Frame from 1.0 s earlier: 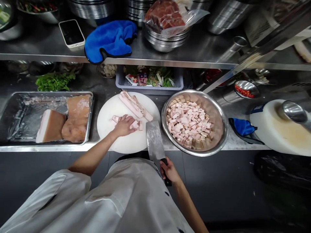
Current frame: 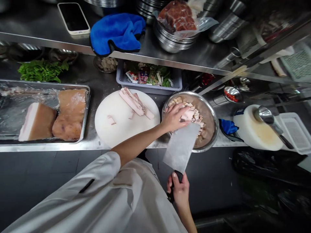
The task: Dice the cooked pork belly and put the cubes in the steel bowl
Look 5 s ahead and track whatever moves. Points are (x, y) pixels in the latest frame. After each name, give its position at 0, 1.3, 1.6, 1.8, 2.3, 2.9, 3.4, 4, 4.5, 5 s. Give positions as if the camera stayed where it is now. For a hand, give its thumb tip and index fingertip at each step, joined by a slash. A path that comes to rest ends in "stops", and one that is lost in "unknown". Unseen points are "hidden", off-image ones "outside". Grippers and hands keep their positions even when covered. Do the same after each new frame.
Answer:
steel cleaver with black handle: (180, 154) (203, 153) (210, 159) (202, 155) (154, 132) (147, 127) (136, 118) (133, 116) (138, 123) (130, 112)
cooked pork belly strip: (131, 102) (131, 102) (130, 102) (124, 110) (122, 126) (121, 126) (121, 127) (120, 128) stops
left hand: (188, 121)/(187, 107) (163, 110)/(161, 102) (146, 101)/(142, 94) (135, 114)/(132, 107) (126, 129)/(122, 124) (132, 127)/(132, 118) (134, 124)/(134, 120) (133, 124)/(132, 120) (129, 127)/(129, 121) (128, 127)/(127, 120)
right hand: (173, 172)/(174, 176) (198, 167)/(197, 172) (204, 172)/(202, 177) (197, 169)/(195, 173) (162, 151)/(161, 146) (156, 144)/(155, 141) (146, 134)/(147, 131) (144, 132)/(144, 129) (151, 138)/(151, 135) (142, 126)/(143, 122)

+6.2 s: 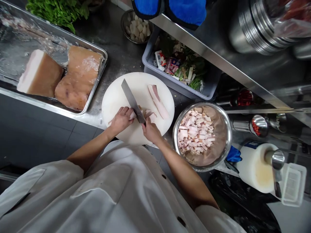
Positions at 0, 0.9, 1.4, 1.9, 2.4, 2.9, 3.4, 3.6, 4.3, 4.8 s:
steel cleaver with black handle: (135, 104) (135, 109) (132, 105) (137, 111) (136, 117) (136, 121) (132, 102) (135, 112) (128, 110) (120, 108)
cooked pork belly strip: (123, 118) (119, 119) (119, 120) (121, 117) (122, 114) (122, 114) (121, 116) (121, 114) (117, 114) (117, 113)
left hand: (132, 118)/(134, 113) (127, 122)/(127, 115) (126, 123)/(127, 114) (126, 121)/(126, 114) (126, 118)/(126, 113) (127, 117)/(128, 112) (126, 117)/(127, 111) (123, 116)/(125, 112) (119, 114)/(121, 112) (116, 111)/(120, 111)
right hand: (143, 124)/(146, 119) (145, 131)/(148, 126) (140, 123)/(142, 119) (147, 134)/(151, 130) (145, 139)/(147, 136) (149, 144)/(151, 141) (140, 122)/(142, 119) (146, 134)/(149, 130) (140, 128)/(143, 123) (131, 126)/(135, 122)

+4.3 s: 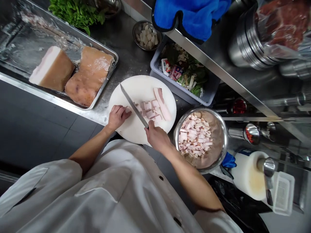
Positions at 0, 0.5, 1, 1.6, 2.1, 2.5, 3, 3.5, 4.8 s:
steel cleaver with black handle: (136, 108) (127, 106) (137, 109) (130, 116) (125, 105) (143, 105) (140, 123) (137, 127) (156, 125)
cooked pork belly strip: (123, 112) (123, 111) (122, 113) (122, 115) (122, 115) (125, 115) (128, 118) (128, 119) hidden
left hand: (125, 112)/(128, 110) (123, 109)/(126, 109) (121, 114)/(123, 112) (122, 114)/(125, 113) (121, 113)/(123, 112) (124, 118)/(130, 114) (129, 123)/(131, 117) (131, 123)/(131, 117) (146, 107)/(152, 111)
right hand: (146, 126)/(149, 122) (137, 124)/(140, 121) (147, 129)/(148, 125) (142, 134)/(144, 131) (137, 121)/(138, 118) (150, 124)/(151, 119) (148, 146)/(148, 141) (143, 149)/(143, 145) (156, 141)/(155, 141)

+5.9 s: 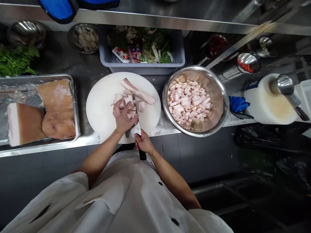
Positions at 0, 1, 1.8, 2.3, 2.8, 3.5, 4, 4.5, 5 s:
steel cleaver with black handle: (135, 124) (197, 138) (215, 144) (181, 130) (152, 118) (140, 107) (134, 104) (130, 101) (127, 104)
cooked pork belly strip: (138, 91) (138, 91) (143, 92) (125, 111) (122, 117) (120, 119) (120, 119) (119, 120) (117, 121)
handful of diced pork belly: (128, 106) (200, 101) hidden hidden hidden hidden hidden hidden hidden
left hand: (137, 115)/(131, 103) (134, 93)/(128, 92) (159, 91)/(159, 83) (124, 117)/(124, 113) (133, 111)/(135, 109) (131, 112)/(135, 111) (130, 112)/(133, 111) (127, 114)/(131, 112) (124, 116)/(128, 115)
right hand: (133, 135)/(136, 135) (196, 150)/(194, 155) (209, 153)/(207, 157) unknown

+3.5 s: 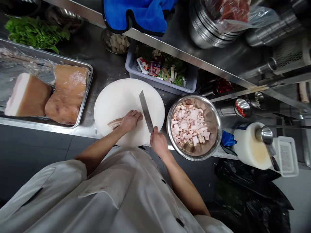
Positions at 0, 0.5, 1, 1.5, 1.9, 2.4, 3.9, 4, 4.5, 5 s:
steel cleaver with black handle: (147, 115) (143, 111) (140, 108) (137, 110) (133, 105) (129, 104) (118, 106) (120, 108) (115, 115) (113, 120)
cooked pork belly strip: (124, 120) (124, 120) (123, 121) (121, 121) (120, 122) (120, 122) (113, 126) (114, 128) stops
left hand: (137, 117)/(141, 117) (136, 117)/(139, 117) (133, 118)/(137, 117) (129, 119)/(133, 119) (127, 119)/(131, 120) (125, 120)/(127, 121) (118, 124)/(121, 124) (116, 124)/(119, 124) (113, 127)/(117, 126) (113, 128)/(116, 128)
right hand: (153, 133)/(153, 131) (149, 130)/(150, 128) (147, 126)/(148, 124) (144, 128)/(144, 125) (140, 122)/(140, 120) (136, 121)/(137, 118) (128, 122)/(128, 117) (130, 124)/(130, 119) (128, 131)/(129, 127) (127, 136)/(127, 131)

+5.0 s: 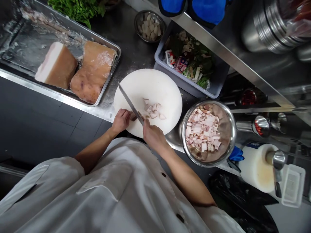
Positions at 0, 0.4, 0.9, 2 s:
steel cleaver with black handle: (133, 107) (135, 101) (144, 118) (155, 119)
handful of diced pork belly: (153, 110) (153, 110) (152, 108) (155, 100)
left hand: (129, 115)/(132, 116) (127, 117)/(130, 116) (155, 136)/(161, 121) (160, 112)/(161, 104)
right hand: (144, 126)/(143, 121) (143, 120)/(144, 118) (161, 130)/(163, 130) (154, 129)/(155, 132)

